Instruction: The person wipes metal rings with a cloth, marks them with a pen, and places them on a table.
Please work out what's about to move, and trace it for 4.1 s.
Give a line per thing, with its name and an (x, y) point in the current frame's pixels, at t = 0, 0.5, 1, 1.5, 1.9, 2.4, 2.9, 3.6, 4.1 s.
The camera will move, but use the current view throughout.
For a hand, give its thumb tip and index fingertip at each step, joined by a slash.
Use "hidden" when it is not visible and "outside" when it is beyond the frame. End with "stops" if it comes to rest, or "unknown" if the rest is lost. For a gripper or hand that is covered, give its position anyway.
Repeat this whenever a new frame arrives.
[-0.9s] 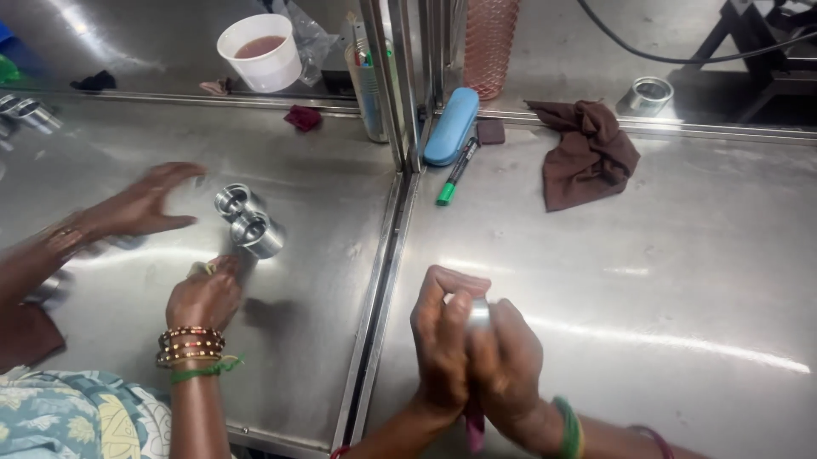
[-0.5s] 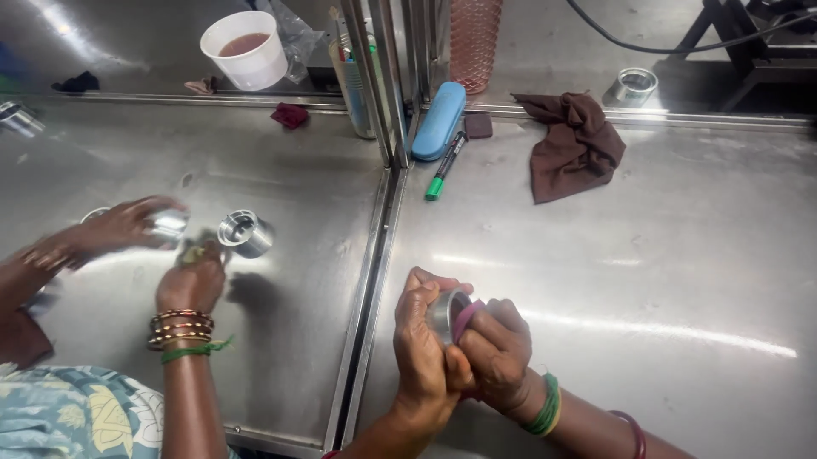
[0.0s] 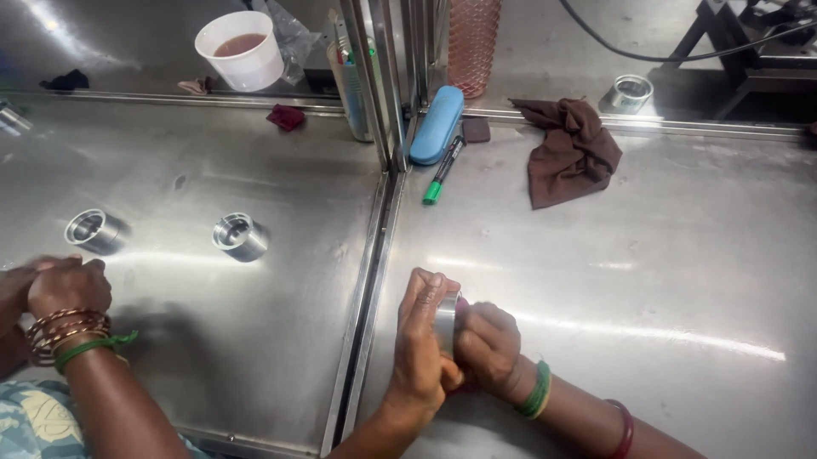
shiny metal ring: (448, 324) (445, 305) (364, 345) (379, 335) (379, 333) (294, 289) (281, 280) stops
magenta cloth: (462, 314) (455, 390) (469, 343) stops
black and green marker pen: (444, 170) (444, 170) (444, 170) (444, 170) (444, 170) (434, 179) (434, 248) (423, 313) (321, 290)
green marker cap: (431, 194) (431, 194) (431, 194) (431, 194) (431, 194) (423, 199) (445, 290) (400, 359) (373, 400)
left hand: (429, 292)/(448, 292) (431, 302)/(435, 284) (329, 338)/(317, 307) (343, 324)/(349, 303) (348, 310)/(345, 301) (310, 282)/(281, 269) (379, 323)/(347, 304) (112, 252)/(97, 246) (79, 266)/(64, 276)
right hand: (431, 349)/(452, 341) (436, 327)/(445, 322) (443, 310)/(461, 321) (385, 314)/(378, 294) (377, 322)/(375, 294) (424, 186)/(439, 168) (440, 246)/(427, 233) (379, 363)/(379, 350) (294, 298)/(296, 284)

